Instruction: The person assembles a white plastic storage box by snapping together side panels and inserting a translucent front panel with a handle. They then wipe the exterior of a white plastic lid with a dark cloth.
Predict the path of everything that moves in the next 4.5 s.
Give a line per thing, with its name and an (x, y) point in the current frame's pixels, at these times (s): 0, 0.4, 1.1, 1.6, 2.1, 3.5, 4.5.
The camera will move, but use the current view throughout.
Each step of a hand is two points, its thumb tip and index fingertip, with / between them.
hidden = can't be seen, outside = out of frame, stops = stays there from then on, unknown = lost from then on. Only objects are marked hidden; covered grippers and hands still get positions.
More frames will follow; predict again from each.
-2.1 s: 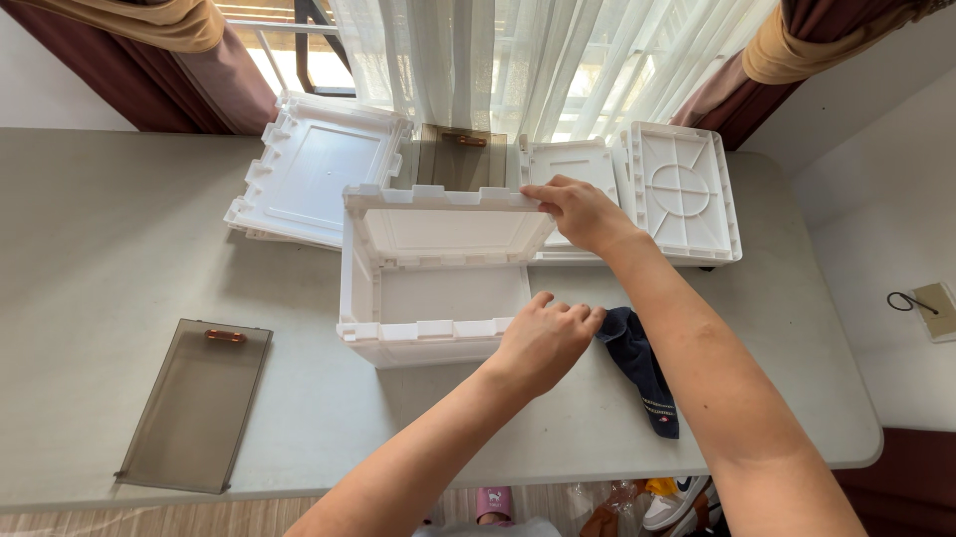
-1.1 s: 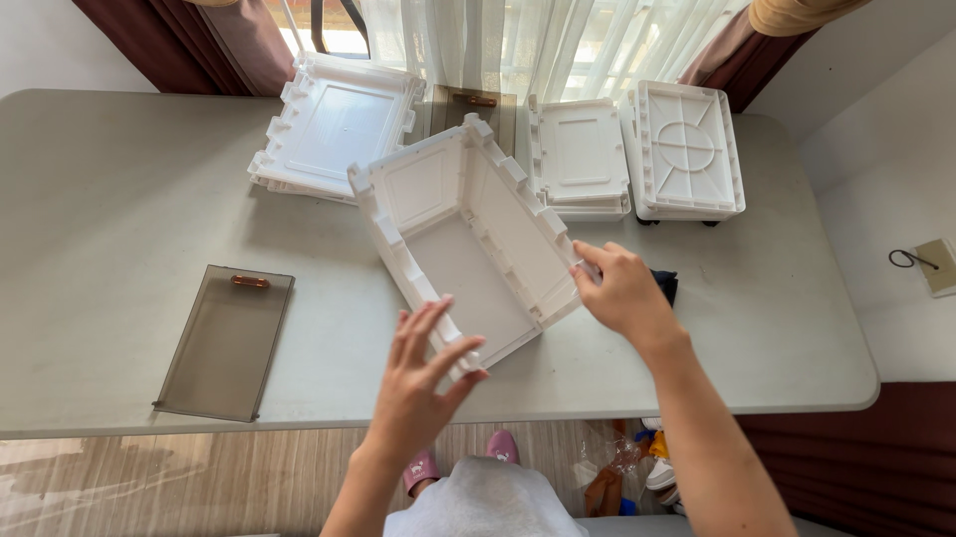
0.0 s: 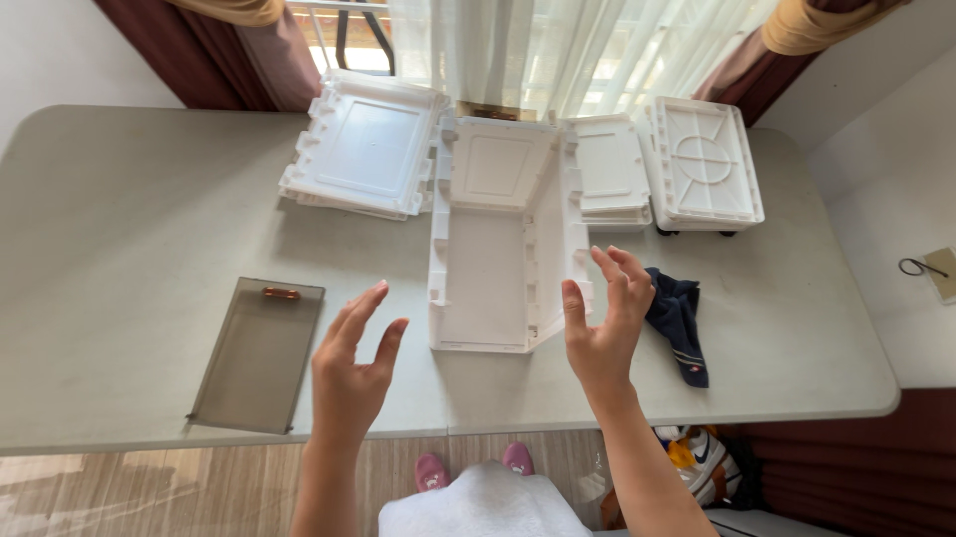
translucent panel with orange handle: (258, 355) (258, 355) (278, 359) (289, 356) (296, 373) (478, 438) (516, 428)
left hand: (403, 324)/(383, 288) (300, 347)/(281, 320) (230, 397)/(213, 384) (233, 417)/(229, 403) (214, 407)/(222, 406) (397, 391)/(391, 347) (448, 335)/(453, 293)
right hand: (562, 286)/(589, 256) (420, 360)/(406, 349) (383, 381)/(369, 375) (385, 389)/(372, 384) (392, 407)/(386, 363) (525, 392)/(514, 361) (568, 380)/(556, 356)

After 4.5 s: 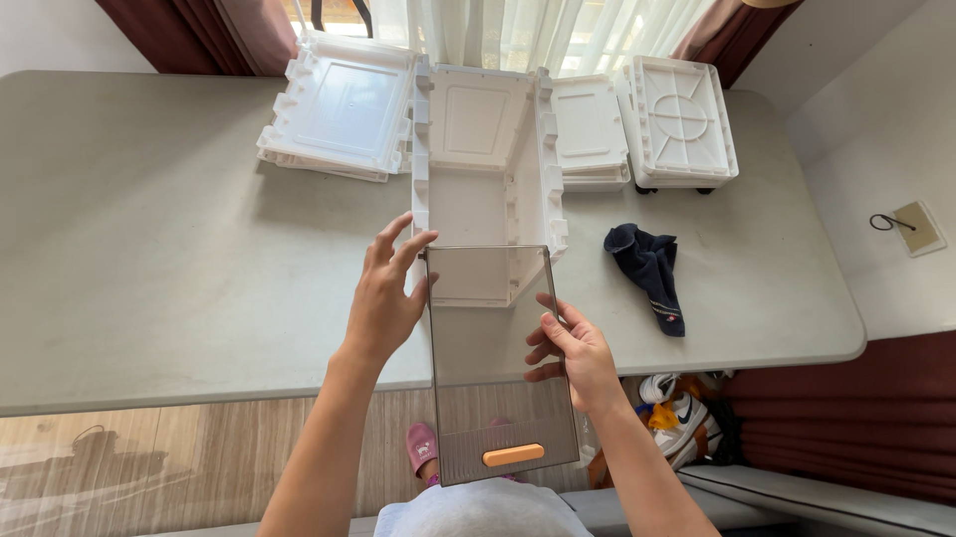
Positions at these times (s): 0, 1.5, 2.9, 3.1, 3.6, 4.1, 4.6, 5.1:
translucent panel with orange handle: (499, 362) (487, 333) (487, 328) (485, 311) (480, 281) (479, 266) (480, 270) (479, 280)
left hand: (431, 277)/(432, 233) (423, 256)/(429, 227) (419, 256)/(429, 225) (426, 259)/(429, 221) (424, 262)/(425, 218) (426, 267)/(399, 221) (427, 283)/(413, 245) (431, 296)/(421, 273)
right hand: (547, 316)/(536, 298) (536, 310)/(533, 288) (533, 313)/(530, 295) (527, 306)/(524, 287) (520, 293)/(525, 285) (511, 291)/(538, 263) (512, 292)/(518, 283) (516, 306)/(518, 292)

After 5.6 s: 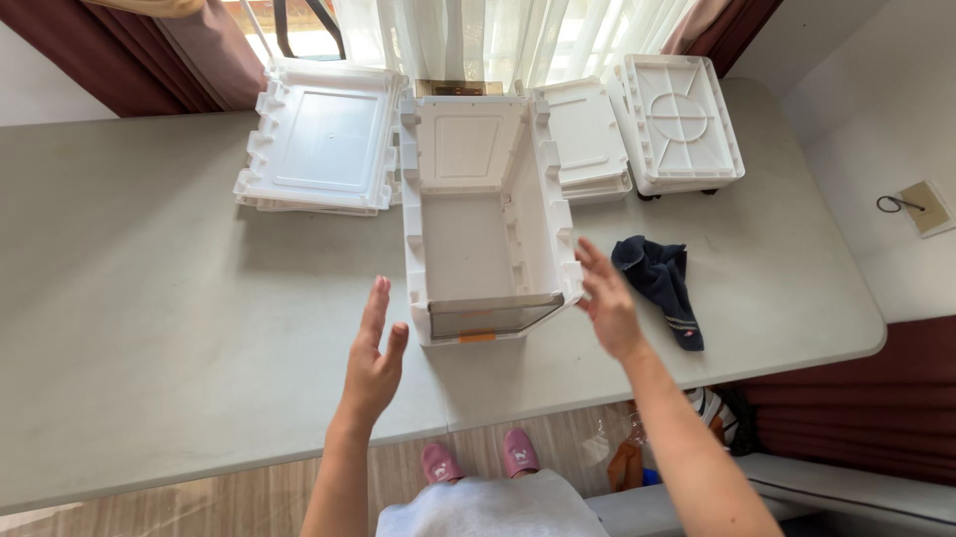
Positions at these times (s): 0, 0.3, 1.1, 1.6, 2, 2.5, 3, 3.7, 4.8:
white open plastic storage box: (481, 218) (481, 218) (489, 226) (482, 236) (445, 274) (377, 303) (253, 317) (121, 301) (47, 222)
translucent panel with orange handle: (488, 318) (488, 318) (494, 326) (491, 336) (460, 383) (387, 417) (274, 434) (152, 420) (84, 327)
left hand: (406, 323)/(380, 280) (365, 313)/(349, 267) (420, 279)/(407, 245) (420, 311)/(400, 273) (373, 366)/(361, 320) (282, 403)/(279, 351) (167, 415)/(153, 373) (22, 406)/(10, 363) outside
right hand: (590, 275)/(580, 238) (602, 237)/(592, 217) (554, 235)/(554, 200) (550, 260)/(547, 220) (519, 310)/(518, 258) (446, 351)/(461, 283) (323, 365)/(356, 292) (191, 339)/(239, 266) (107, 242)/(164, 183)

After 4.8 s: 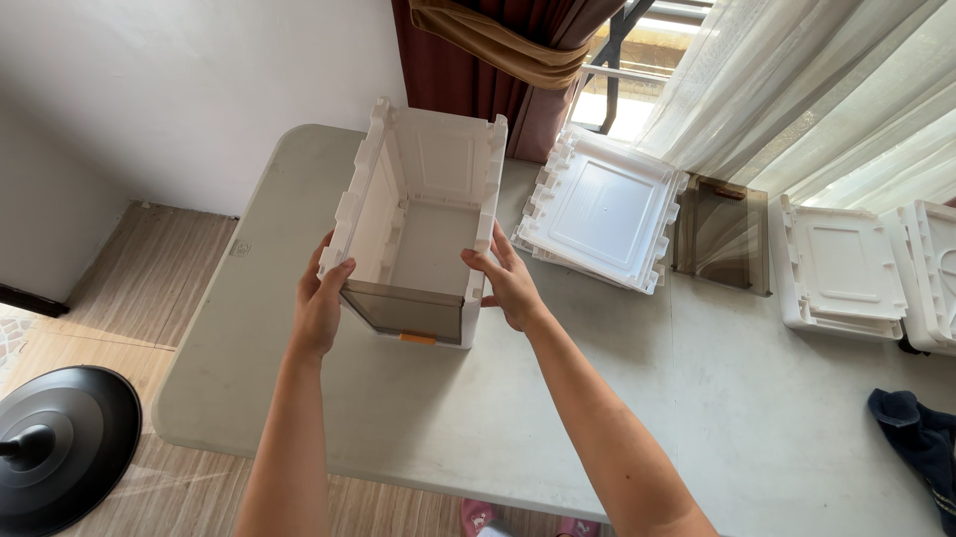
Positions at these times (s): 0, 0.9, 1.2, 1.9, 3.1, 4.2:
dark navy cloth: (919, 440) (919, 440) (919, 440) (919, 440) (919, 440) (941, 479)
left hand: (349, 263)/(338, 230) (348, 302)/(298, 273) (464, 369)/(437, 333) (707, 396)/(701, 373) (677, 379)/(679, 360) (860, 416)/(851, 398)
right hand: (465, 256)/(495, 214) (527, 288)/(517, 269) (625, 352)/(603, 337) (875, 406)/(827, 390) (810, 415)/(792, 403) (892, 429)/(882, 424)

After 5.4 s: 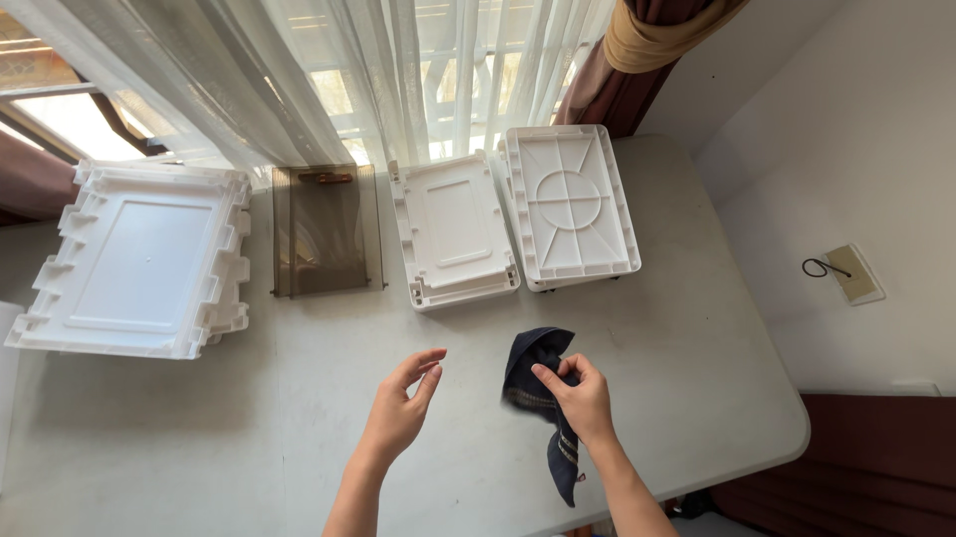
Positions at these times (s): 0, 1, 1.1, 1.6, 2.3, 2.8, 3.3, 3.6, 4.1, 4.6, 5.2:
dark navy cloth: (544, 400) (527, 398) (524, 403) (490, 451) (459, 513) (456, 507) (489, 501) (539, 440) (577, 329) (572, 333) (491, 468)
small white plastic panel: (456, 224) (456, 224) (447, 252) (408, 335) (389, 377) (399, 380) (423, 371) (497, 294) (570, 223) (587, 215) (590, 217)
white plastic tray-like lid: (466, 297) (452, 263) (449, 270) (409, 343) (397, 376) (398, 376) (374, 418) (386, 394) stops
left hand: (438, 370)/(443, 355) (431, 334)/(434, 326) (429, 347)/(426, 335) (367, 420)/(364, 417) (348, 455)/(342, 453) (350, 453)/(346, 449) (311, 430)/(313, 417) (319, 410)/(323, 394) (340, 407)/(343, 392) (338, 422)/(343, 408) (377, 429)/(372, 422)
right hand: (539, 367)/(558, 380) (530, 356)/(528, 354) (529, 361)/(526, 358) (494, 395)/(492, 388) (451, 427)/(452, 443) (441, 431)/(454, 447) (483, 422)/(484, 433) (541, 360)/(534, 375) (589, 267)/(584, 280) (588, 275)/(591, 281) (466, 401)/(465, 401)

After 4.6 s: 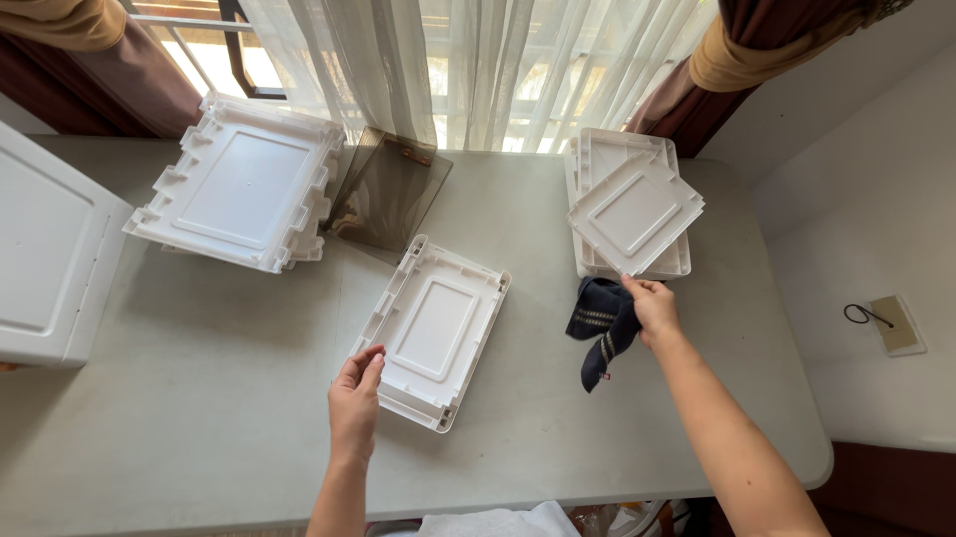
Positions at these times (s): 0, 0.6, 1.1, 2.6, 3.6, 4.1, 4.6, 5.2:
dark navy cloth: (602, 324) (510, 425) (484, 442) (591, 308) (517, 410) (517, 412) (530, 409) (531, 399)
small white plastic panel: (433, 328) (433, 328) (441, 324) (641, 208) (643, 217) stops
white plastic tray-like lid: (429, 336) (429, 336) (429, 336) (429, 336) (432, 331) (464, 334) (480, 337) (495, 347)
left hand: (377, 358)/(382, 348) (405, 379)/(399, 375) (424, 381)/(419, 367) (416, 361)/(428, 352) (402, 406)/(373, 405) (406, 385)/(387, 375) (424, 368)/(374, 352) (442, 356)/(422, 347)
right hand: (626, 274)/(627, 281) (493, 367)/(491, 368) (471, 379)/(479, 381) (636, 257)/(637, 267) (541, 357)/(537, 356) (539, 358)/(535, 356) (555, 359)/(553, 356) (556, 351)/(553, 346)

